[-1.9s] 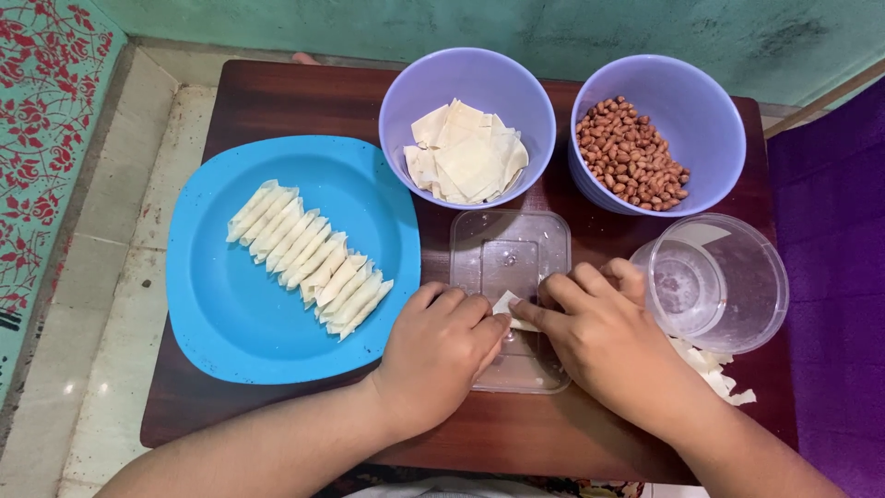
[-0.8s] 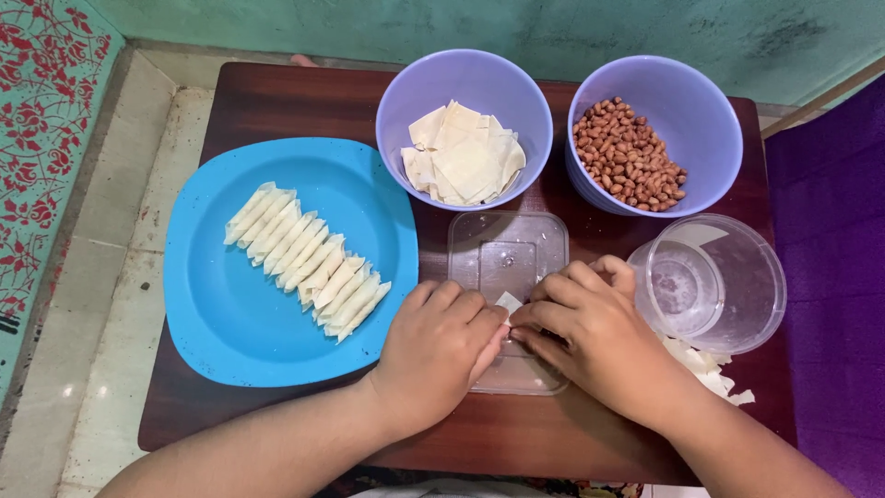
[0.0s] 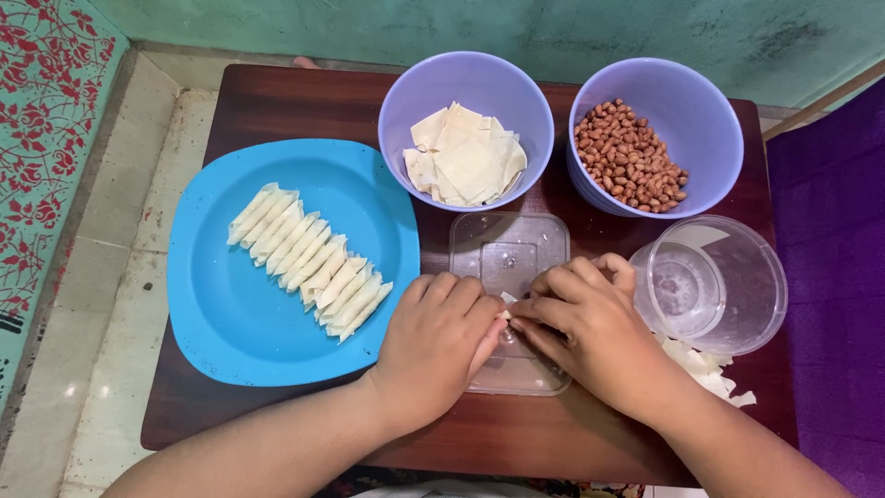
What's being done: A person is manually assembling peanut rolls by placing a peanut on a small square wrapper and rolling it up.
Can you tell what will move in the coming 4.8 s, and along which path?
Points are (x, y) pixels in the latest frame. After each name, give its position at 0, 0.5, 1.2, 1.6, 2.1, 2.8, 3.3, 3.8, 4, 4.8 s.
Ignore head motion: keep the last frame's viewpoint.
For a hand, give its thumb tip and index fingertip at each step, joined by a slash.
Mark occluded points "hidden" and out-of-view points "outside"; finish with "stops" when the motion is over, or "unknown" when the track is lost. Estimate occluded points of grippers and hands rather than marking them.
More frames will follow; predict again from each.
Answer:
left hand: (499, 320)/(495, 305) (501, 315)/(495, 302) (499, 310)/(497, 290) (500, 313)/(498, 288) (512, 319)/(522, 289) (517, 332)/(530, 295) (508, 336)/(515, 306) (506, 333)/(506, 308) (507, 336)/(509, 311) (505, 336)/(506, 269)
right hand: (521, 336)/(521, 318) (520, 331)/(523, 316) (523, 320)/(515, 303) (516, 319)/(515, 299) (520, 325)/(516, 309) (534, 317)/(521, 323) (532, 347)/(521, 290) (530, 334)/(520, 287) (527, 335)/(517, 305) (523, 338)/(520, 321)

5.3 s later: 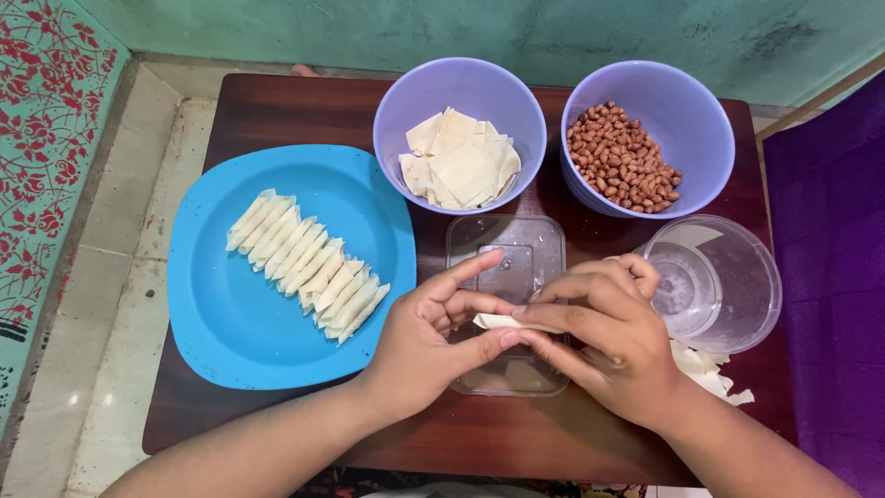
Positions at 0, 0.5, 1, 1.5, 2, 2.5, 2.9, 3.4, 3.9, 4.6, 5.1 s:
right hand: (522, 339)/(519, 316) (525, 339)/(523, 323) (590, 332)/(572, 298) (669, 276)/(686, 313) (567, 358)/(518, 318) (566, 357)/(530, 323) (531, 344)/(531, 331) (525, 338)/(522, 318) stops

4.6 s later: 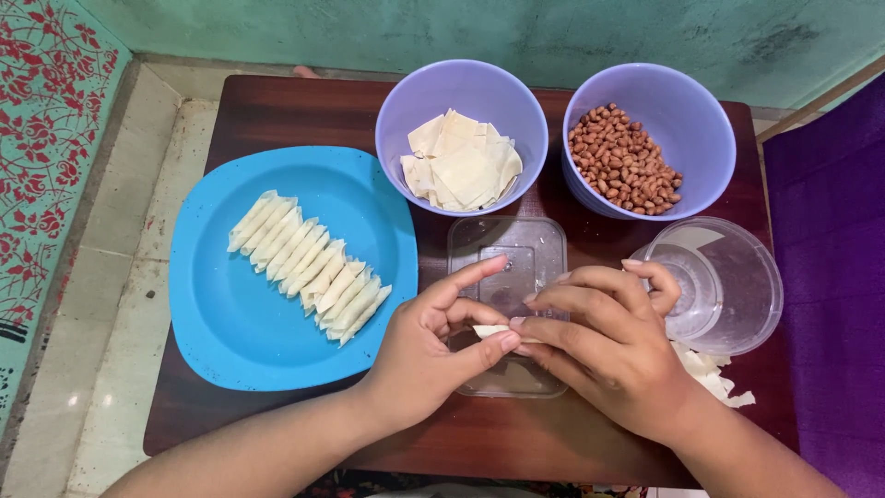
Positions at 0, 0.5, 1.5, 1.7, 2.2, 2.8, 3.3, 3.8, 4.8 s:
rolled pastry wrapper (peanut roll): (503, 332) (514, 330) (507, 333) (508, 329) (519, 333) (519, 334) (523, 340) (518, 332) (507, 349)
left hand: (508, 348)/(504, 261) (504, 353)/(505, 262) (509, 357)/(509, 263) (508, 350)/(507, 259) (508, 348)/(508, 264) (509, 354)/(508, 265) (511, 356)/(506, 260) (506, 347)/(500, 258) (485, 377)/(490, 340)
right hand: (524, 345)/(520, 324) (524, 346)/(524, 322) (527, 346)/(520, 326) (525, 343)/(523, 324) (522, 348)/(516, 319) (522, 348)/(522, 324) (522, 357)/(524, 331) (523, 351)/(524, 327) (520, 378)/(508, 345)

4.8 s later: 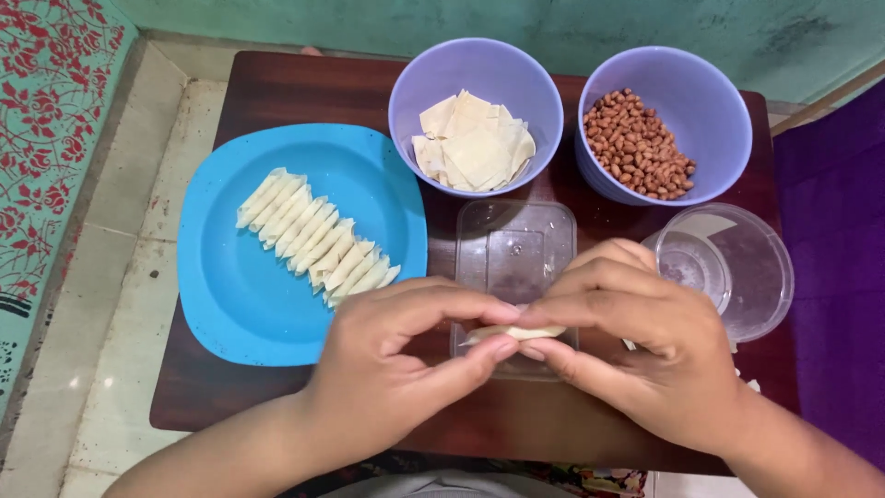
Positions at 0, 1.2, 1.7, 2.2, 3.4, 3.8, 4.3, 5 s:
rolled pastry wrapper (peanut roll): (517, 332) (358, 276) stops
small square pastry wrapper: hidden hidden hidden hidden (480, 133) (476, 138) (480, 160) (524, 315)
left hand: (501, 353)/(507, 317) (350, 290)/(351, 278) (353, 300)/(348, 289) (351, 299)/(347, 279) (436, 136)/(437, 144) (441, 101)/(462, 98) (488, 196)/(486, 99) (501, 329)/(510, 310)
right hand: (533, 358)/(523, 324) (369, 281)/(356, 274) (381, 285)/(360, 280) (380, 287)/(358, 269) (484, 154)/(502, 165) (500, 148)/(496, 104) (513, 166)/(514, 151) (553, 348)/(538, 318)

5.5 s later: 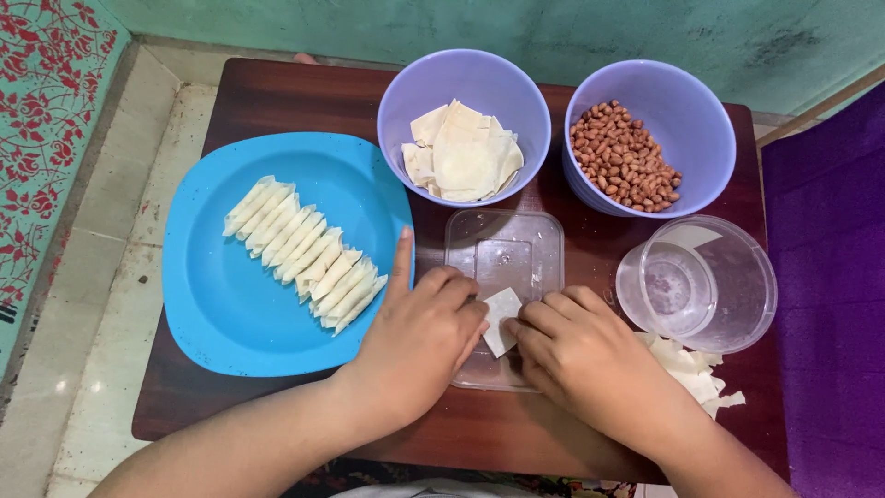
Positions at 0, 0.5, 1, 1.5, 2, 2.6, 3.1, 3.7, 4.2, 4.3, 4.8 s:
small square pastry wrapper: (501, 320) (501, 318) (506, 309) (510, 306) (523, 322) (523, 322) (523, 322) (500, 305) stops
reddish-brown peanut: hidden hidden hidden hidden hidden (659, 149) (590, 229) (505, 326) stops
left hand: (480, 322)/(477, 306) (491, 339)/(488, 305) (494, 341)/(490, 318) (500, 340)/(497, 310) (576, 150)/(584, 145) (605, 135)/(604, 138) (550, 262)/(572, 241) (487, 326)/(486, 317) stops
right hand: (522, 355)/(511, 324) (514, 348)/(514, 306) (511, 347)/(516, 325) (532, 345)/(526, 316) (678, 162)/(667, 142) (635, 168)/(627, 152) (590, 283)/(580, 250) (511, 338)/(505, 318) (510, 341)/(506, 322) stops

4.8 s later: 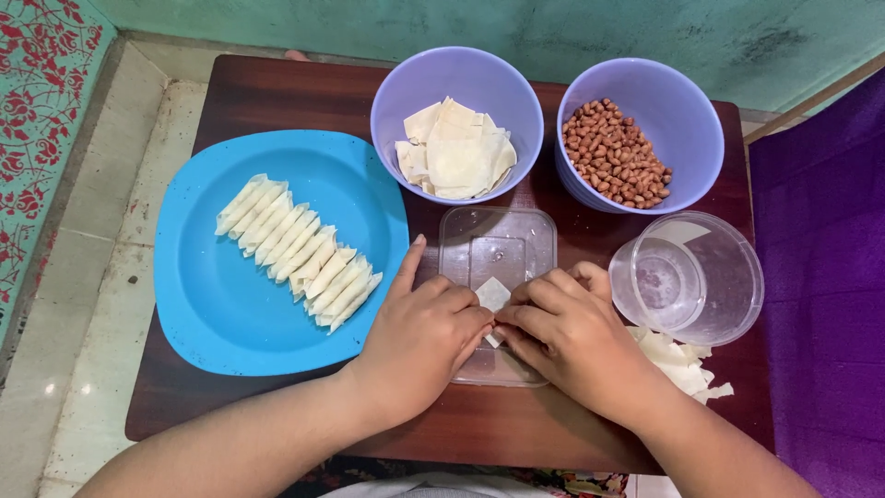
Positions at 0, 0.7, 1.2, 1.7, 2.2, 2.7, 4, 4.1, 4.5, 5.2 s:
right hand: (502, 335)/(504, 324) (501, 336)/(505, 321) (502, 335)/(498, 320) (499, 339)/(496, 320) (505, 340)/(502, 319) (502, 336)/(502, 323) (499, 341)/(503, 333) (497, 354)/(505, 333) (498, 341)/(501, 335) (500, 340)/(504, 332)

